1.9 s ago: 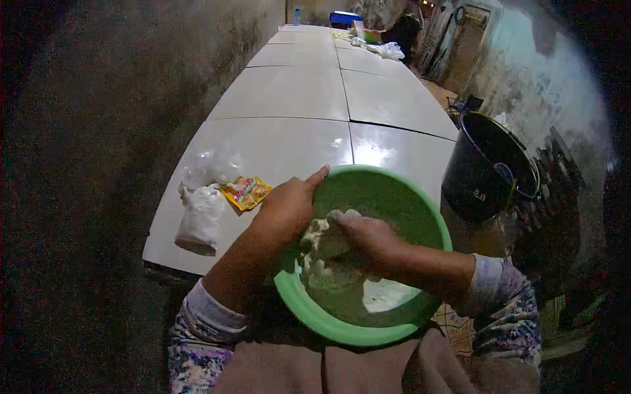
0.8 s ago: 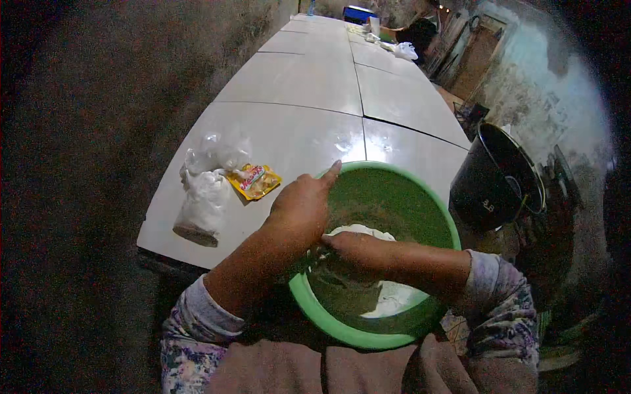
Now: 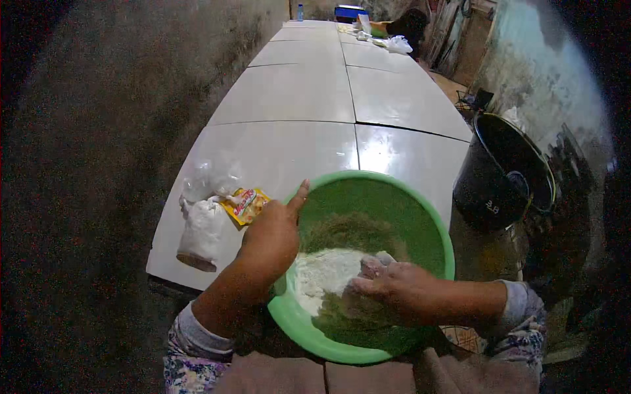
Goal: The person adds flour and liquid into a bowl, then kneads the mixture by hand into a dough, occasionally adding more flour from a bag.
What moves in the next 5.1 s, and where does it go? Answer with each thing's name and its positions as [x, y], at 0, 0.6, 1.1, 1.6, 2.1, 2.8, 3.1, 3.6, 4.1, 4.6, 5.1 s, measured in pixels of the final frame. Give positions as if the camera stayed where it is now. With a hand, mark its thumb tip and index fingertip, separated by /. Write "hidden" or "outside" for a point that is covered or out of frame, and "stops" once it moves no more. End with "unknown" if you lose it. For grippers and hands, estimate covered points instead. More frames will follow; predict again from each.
lump of dough: [373, 291] [350, 290] [348, 290] [352, 278] [359, 246] [359, 251] [359, 252] [363, 252] [363, 248] [357, 271] [362, 272]
left hand: [286, 220]/[305, 185] [288, 219]/[306, 184] [292, 211]/[301, 182] [347, 229]/[354, 211] [345, 261]/[349, 227] [334, 253]/[337, 218] [344, 275]/[339, 239] [342, 263]/[329, 244] [337, 239]/[332, 231] [333, 249]/[328, 243] [322, 251]/[332, 220]
right hand: [378, 303]/[349, 277] [358, 277]/[345, 265] [361, 294]/[325, 261] [365, 280]/[333, 261] [366, 243]/[354, 214] [377, 235]/[359, 205] [360, 275]/[340, 233] [353, 255]/[347, 236] [356, 228]/[354, 216] [387, 300]/[362, 292] [393, 261]/[375, 239]

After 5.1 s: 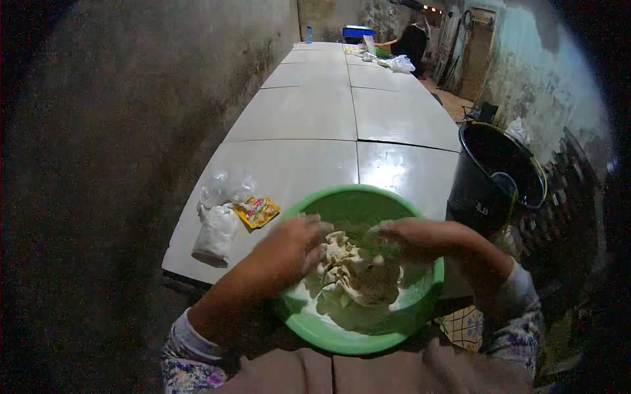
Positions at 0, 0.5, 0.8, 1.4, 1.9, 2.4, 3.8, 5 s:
lump of dough: [357, 270] [369, 295] [381, 285] [355, 274] [353, 252] [353, 261] [349, 271] [371, 296]
left hand: [320, 248]/[329, 222] [297, 223]/[320, 189] [296, 220]/[318, 190] [299, 221]/[319, 188] [294, 225]/[313, 192] [315, 226]/[336, 205] [317, 208]/[315, 188] [318, 210]/[323, 196]
right hand: [385, 260]/[370, 241] [371, 311]/[346, 312] [404, 302]/[372, 299] [346, 267]/[320, 260] [368, 274]/[356, 251] [377, 280]/[362, 270] [372, 270]/[348, 248] [386, 311]/[381, 306]

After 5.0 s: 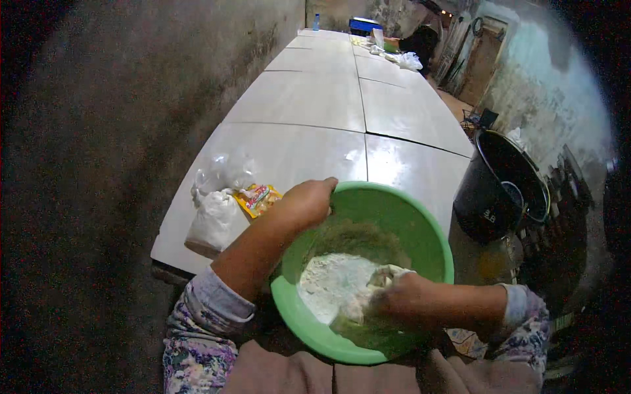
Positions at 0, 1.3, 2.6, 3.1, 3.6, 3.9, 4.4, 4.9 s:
green plastic bowl: [362, 272] [358, 266] [361, 264] [361, 262] [355, 259] stops
lump of dough: [377, 295] [342, 267] [335, 263] [346, 257] [342, 257] [345, 260] [353, 283] [349, 273]
left hand: [326, 202]/[332, 188] [324, 202]/[326, 183] [321, 192]/[326, 183] [321, 193]/[325, 180] [320, 202]/[321, 177] [336, 198]/[339, 176] [335, 288]/[361, 253] [352, 283]/[359, 280]
right hand: [392, 313]/[387, 307] [365, 280]/[348, 257] [333, 245]/[331, 235] [339, 226]/[339, 223] [347, 254]/[343, 243] [345, 260]/[342, 254] [362, 265]/[353, 259] [356, 257]/[347, 245]

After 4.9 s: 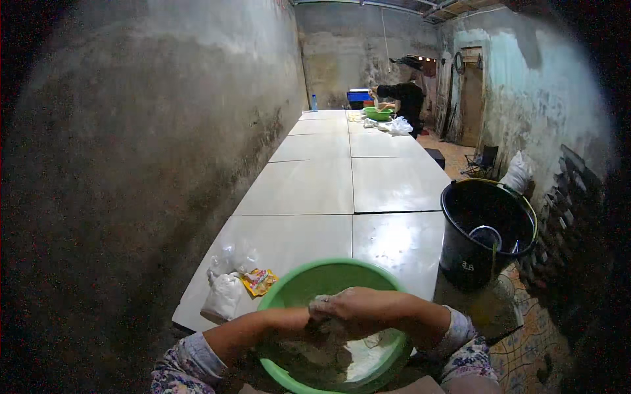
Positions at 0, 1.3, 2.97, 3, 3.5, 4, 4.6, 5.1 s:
left hand: [330, 344]/[339, 342] [319, 344]/[337, 331] [322, 334]/[326, 331] [324, 334]/[329, 330] [341, 265]/[349, 239] [318, 230]/[327, 220] [336, 269]/[340, 264] [338, 237]/[344, 245]
right hand: [326, 322]/[320, 313] [335, 334]/[325, 329] [352, 321]/[340, 313] [355, 313]/[343, 306] [336, 284]/[346, 281] [351, 264]/[339, 260] [341, 279]/[342, 272] [345, 263]/[338, 256]

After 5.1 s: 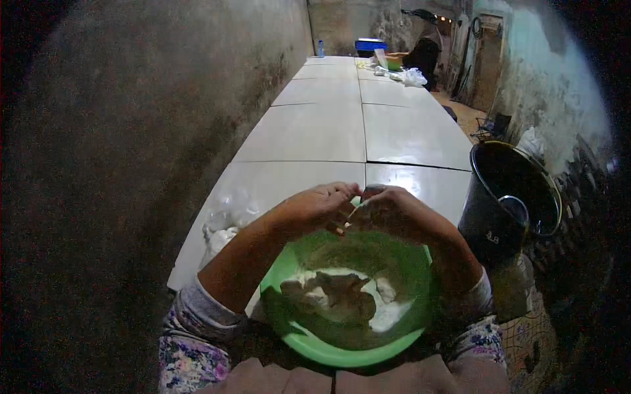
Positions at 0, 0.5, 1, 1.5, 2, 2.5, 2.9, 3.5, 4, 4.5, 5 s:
left hand: [358, 189]/[362, 198] [356, 225]/[358, 222] [349, 215]/[351, 211] [362, 187]/[354, 200] [360, 186]/[356, 204] [362, 189]/[357, 205] [352, 237]/[360, 233] [353, 225]/[350, 229] [353, 223]/[341, 233] [351, 230]/[347, 230] [345, 230]/[348, 230]
right hand: [363, 220]/[355, 212] [378, 216]/[379, 200] [377, 238]/[356, 232] [363, 246]/[350, 242] [357, 233]/[350, 230] [358, 237]/[350, 235] [371, 265]/[356, 253] [359, 247]/[350, 236] [357, 243]/[349, 237] [364, 249]/[356, 236] [360, 250]/[349, 240]

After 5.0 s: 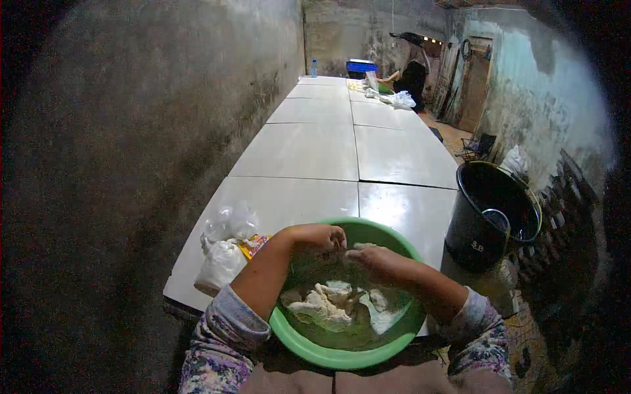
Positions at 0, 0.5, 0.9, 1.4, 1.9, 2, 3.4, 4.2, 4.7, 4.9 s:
lump of dough: [323, 305] [323, 305] [323, 305] [323, 305] [323, 305] [324, 306] [347, 279] stops
left hand: [341, 243]/[343, 244] [352, 234]/[340, 243] [348, 241]/[351, 243] [347, 212]/[344, 221] [352, 233]/[350, 232] [351, 234]/[348, 234] [351, 199]/[344, 209] [357, 219]/[356, 217] [353, 216]/[347, 202] [360, 218]/[360, 221]
right hand: [356, 261]/[345, 252] [365, 265]/[352, 248] [358, 262]/[347, 257] [361, 257]/[354, 253] [348, 283]/[334, 269] [342, 312]/[315, 288] [362, 223]/[365, 214] [366, 234]/[365, 221] [361, 232]/[361, 218] [362, 230]/[369, 220]

